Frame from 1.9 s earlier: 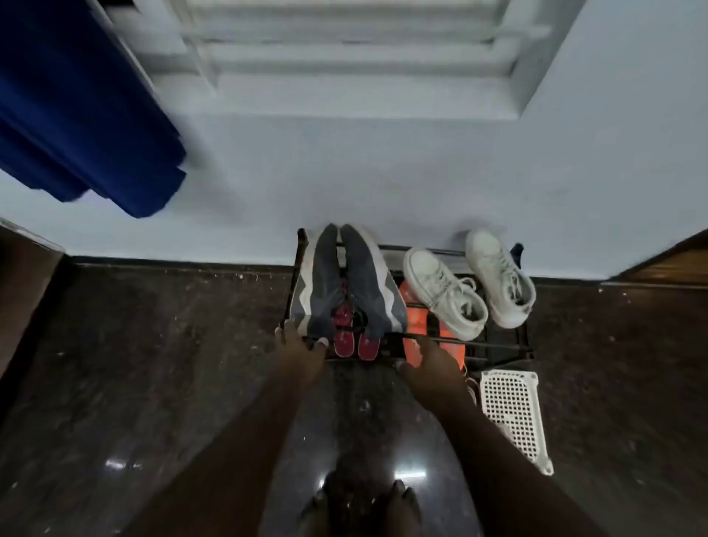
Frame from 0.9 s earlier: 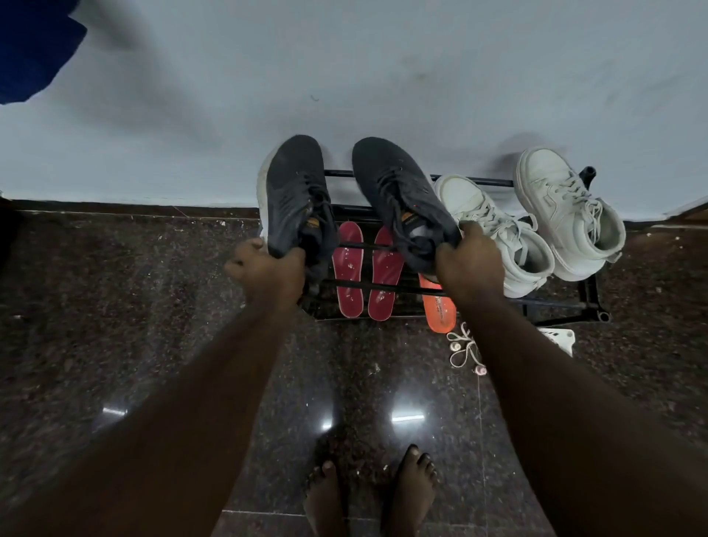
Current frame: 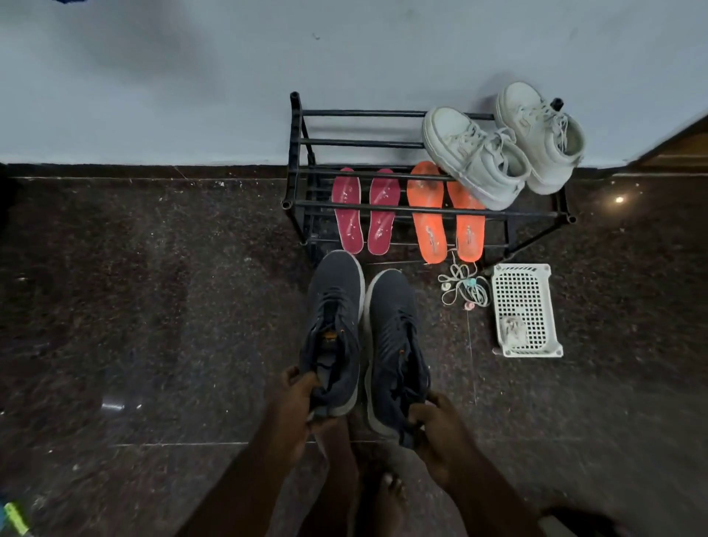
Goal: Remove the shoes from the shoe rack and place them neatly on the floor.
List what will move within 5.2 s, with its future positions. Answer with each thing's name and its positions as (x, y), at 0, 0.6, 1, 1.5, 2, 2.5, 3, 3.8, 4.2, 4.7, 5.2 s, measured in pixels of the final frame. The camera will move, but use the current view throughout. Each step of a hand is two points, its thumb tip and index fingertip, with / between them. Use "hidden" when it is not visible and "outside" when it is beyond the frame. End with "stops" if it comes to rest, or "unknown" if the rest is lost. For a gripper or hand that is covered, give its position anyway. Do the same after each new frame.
dark gray sneaker: (334, 330) (331, 373) (325, 322) (322, 309) (323, 305) stops
dark gray sneaker: (394, 352) (375, 384) (363, 329) (360, 309) (359, 304) (354, 297) stops
white sneaker: (476, 157) (476, 157) (476, 157) (476, 157) (476, 157) (476, 157) (476, 157) (469, 157) (474, 162) (435, 285) (404, 362)
white sneaker: (539, 136) (539, 136) (539, 136) (539, 136) (539, 136) (539, 136) (539, 136) (513, 152) (512, 151) (480, 279) (440, 359)
left hand: (317, 379)/(320, 372) (321, 409)/(325, 408) (318, 357)/(322, 356) (319, 349)/(320, 346) (325, 340)/(314, 335) (335, 353)/(319, 325) (393, 313)/(376, 272) (515, 166)/(500, 183) (491, 185)/(487, 186) (437, 334)/(439, 326) (403, 395)/(399, 396)
right hand: (409, 424)/(409, 397) (381, 436)/(382, 418) (366, 378)/(370, 358) (361, 357)/(369, 337) (358, 348)/(366, 334) (357, 355)/(367, 334) (407, 314)/(419, 282) (576, 127)/(572, 158) (561, 168)/(560, 162) (497, 335)/(515, 316) (444, 399)/(451, 388)

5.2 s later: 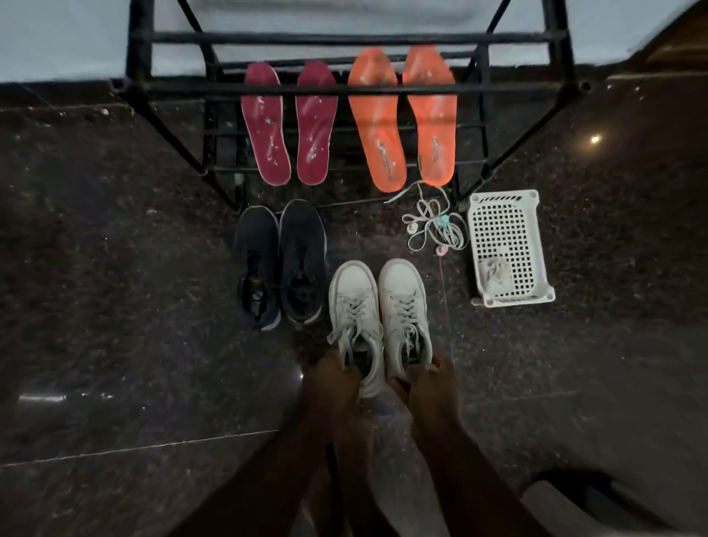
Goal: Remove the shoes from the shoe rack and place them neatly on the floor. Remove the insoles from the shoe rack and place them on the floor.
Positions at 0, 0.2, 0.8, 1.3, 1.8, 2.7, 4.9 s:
white sneaker: (356, 324) (355, 304) (345, 259) (344, 243) (359, 301) stops
white sneaker: (405, 317) (397, 298) (380, 252) (379, 240) (381, 263) stops
pink insole: (315, 123) (315, 123) (315, 123) (315, 123) (315, 123) (314, 132) (361, 352)
left hand: (352, 369)/(351, 370) (354, 342)/(350, 339) (341, 294)/(335, 277) (340, 290)/(334, 259) (310, 238)/(295, 230) (281, 189)/(282, 183) unknown
right hand: (408, 369)/(417, 353) (398, 341)/(406, 330) (380, 295)/(388, 282) (380, 281)/(386, 268) (358, 237)/(358, 234) (318, 185)/(318, 178) (375, 410)/(376, 415)

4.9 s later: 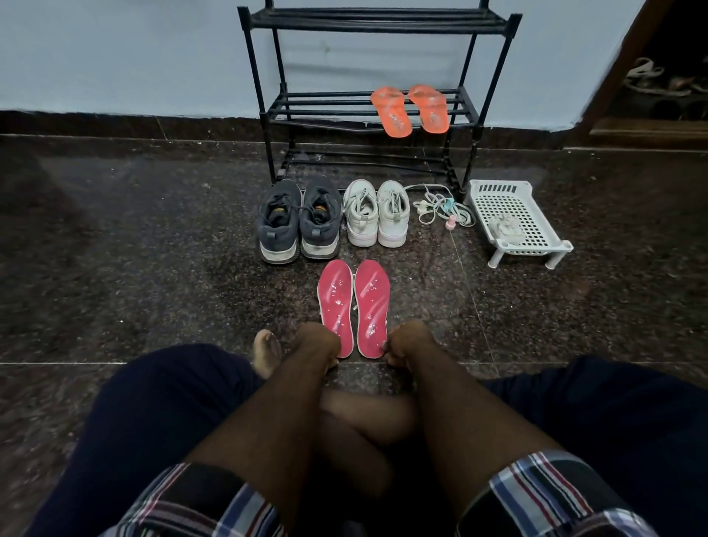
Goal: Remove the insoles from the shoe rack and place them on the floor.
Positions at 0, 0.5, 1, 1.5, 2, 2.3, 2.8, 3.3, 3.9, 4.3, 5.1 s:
orange insole: (391, 112) (391, 112) (392, 112) (393, 123) (421, 246) (418, 288) (410, 295) (411, 296) (417, 292) stops
orange insole: (429, 109) (429, 109) (432, 108) (429, 121) (449, 259) (457, 289) (457, 297) (459, 300) (458, 293) stops
white plastic basket: (517, 219) (517, 219) (517, 219) (517, 219) (517, 219) (517, 219) (517, 219) (517, 219) (517, 219) (517, 220) (520, 271)
right hand: (386, 342)/(388, 337) (420, 269)/(419, 264) (445, 134)/(444, 136) (431, 148)/(435, 141) (448, 289)/(449, 274) (466, 336)/(465, 326) (470, 353)/(468, 346) (475, 332)/(481, 335) (510, 268)/(517, 254) (509, 252)/(515, 243) (531, 311)/(532, 308)

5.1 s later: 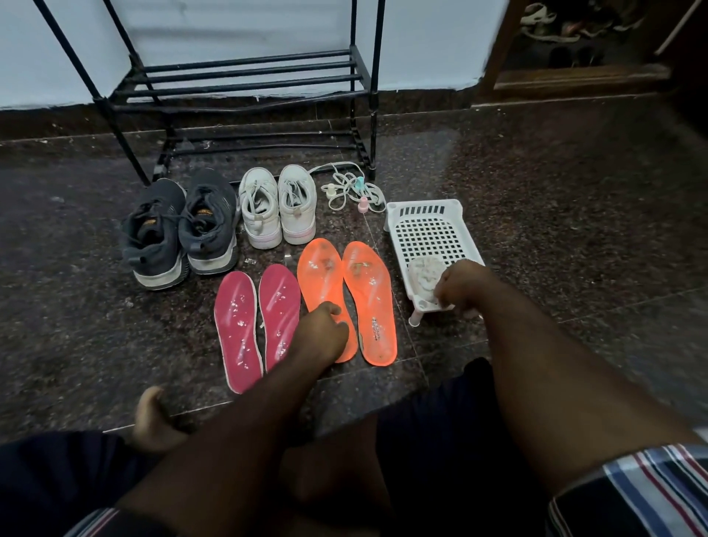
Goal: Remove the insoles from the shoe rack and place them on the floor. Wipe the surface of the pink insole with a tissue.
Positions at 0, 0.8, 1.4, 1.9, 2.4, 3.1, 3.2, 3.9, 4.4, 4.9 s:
pink insole: (238, 330) (238, 330) (238, 330) (244, 334) (227, 327) (238, 314) (251, 306) (265, 293) (285, 298) (283, 301)
small crumpled white tissue: hidden (434, 240) (264, 280) (300, 277) (305, 265) (289, 279) (284, 274) (293, 244) (285, 243) (272, 256)
left hand: (341, 321)/(339, 309) (345, 300)/(349, 290) (259, 283)/(261, 281) (224, 319)/(212, 328) (206, 315)/(214, 306) (214, 309)/(223, 293) (224, 298)/(235, 282) (227, 247)/(276, 254) (258, 252)/(294, 259) (258, 254)/(294, 259)
right hand: (445, 299)/(447, 292) (435, 244)/(431, 236) (271, 282)/(258, 268) (302, 272)/(292, 270) (304, 263)/(298, 257) (288, 281)/(283, 273) (284, 276)/(278, 268) (300, 249)/(290, 237) (294, 243)/(284, 233) (274, 257)/(268, 251)

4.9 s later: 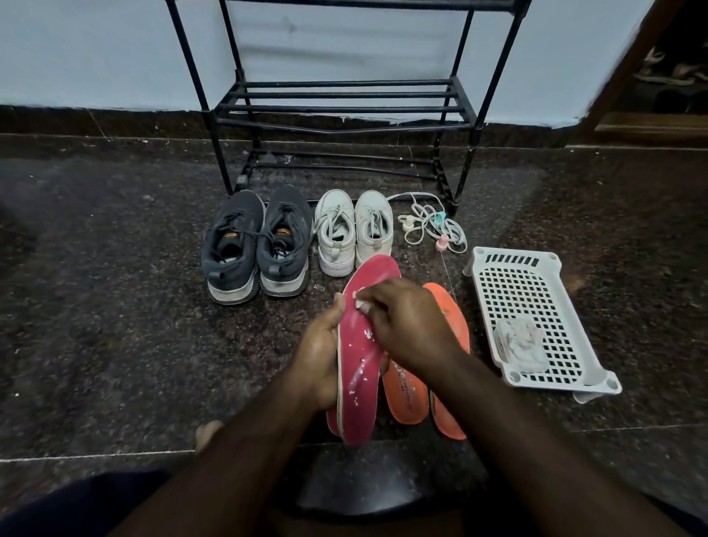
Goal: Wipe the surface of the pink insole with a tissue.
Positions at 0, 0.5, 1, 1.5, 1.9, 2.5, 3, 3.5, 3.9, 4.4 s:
small crumpled white tissue: (361, 301) (383, 278) (361, 301) (368, 289) (374, 284) (377, 288) (352, 316) (386, 284) (368, 289) (348, 323)
right hand: (363, 303)/(357, 294) (390, 282)/(382, 273) (369, 310)/(359, 306) (385, 303)/(367, 297) (393, 288)/(369, 278) (389, 287)/(379, 284) (368, 314)/(355, 311) (400, 284)/(387, 279) (381, 296)/(370, 287) (352, 321)/(341, 314)

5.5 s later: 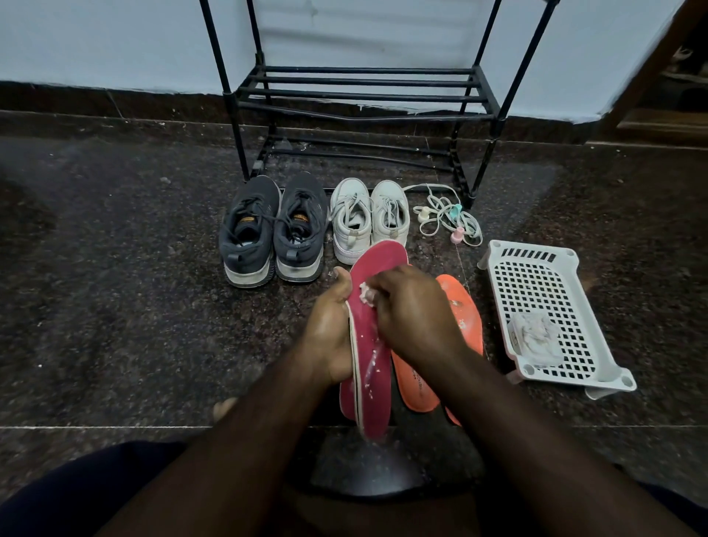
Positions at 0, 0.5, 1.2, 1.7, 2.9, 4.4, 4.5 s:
pink insole: (371, 337) (373, 341) (376, 343) (374, 342) (378, 314) (372, 300) (370, 296)
small crumpled white tissue: (366, 293) (385, 274) (381, 278) (395, 267) (399, 260) (359, 317) (364, 296)
left hand: (351, 268)/(400, 284) (353, 269)/(405, 285) (359, 273)/(410, 297) (356, 267)/(400, 288) (367, 270)/(410, 294) (358, 268)/(392, 294) (358, 274)/(396, 292)
right hand: (373, 290)/(367, 286) (399, 275)/(394, 271) (396, 281)/(390, 279) (396, 273)/(395, 265) (406, 267)/(397, 257) (364, 319)/(354, 317) (369, 297)/(363, 293)

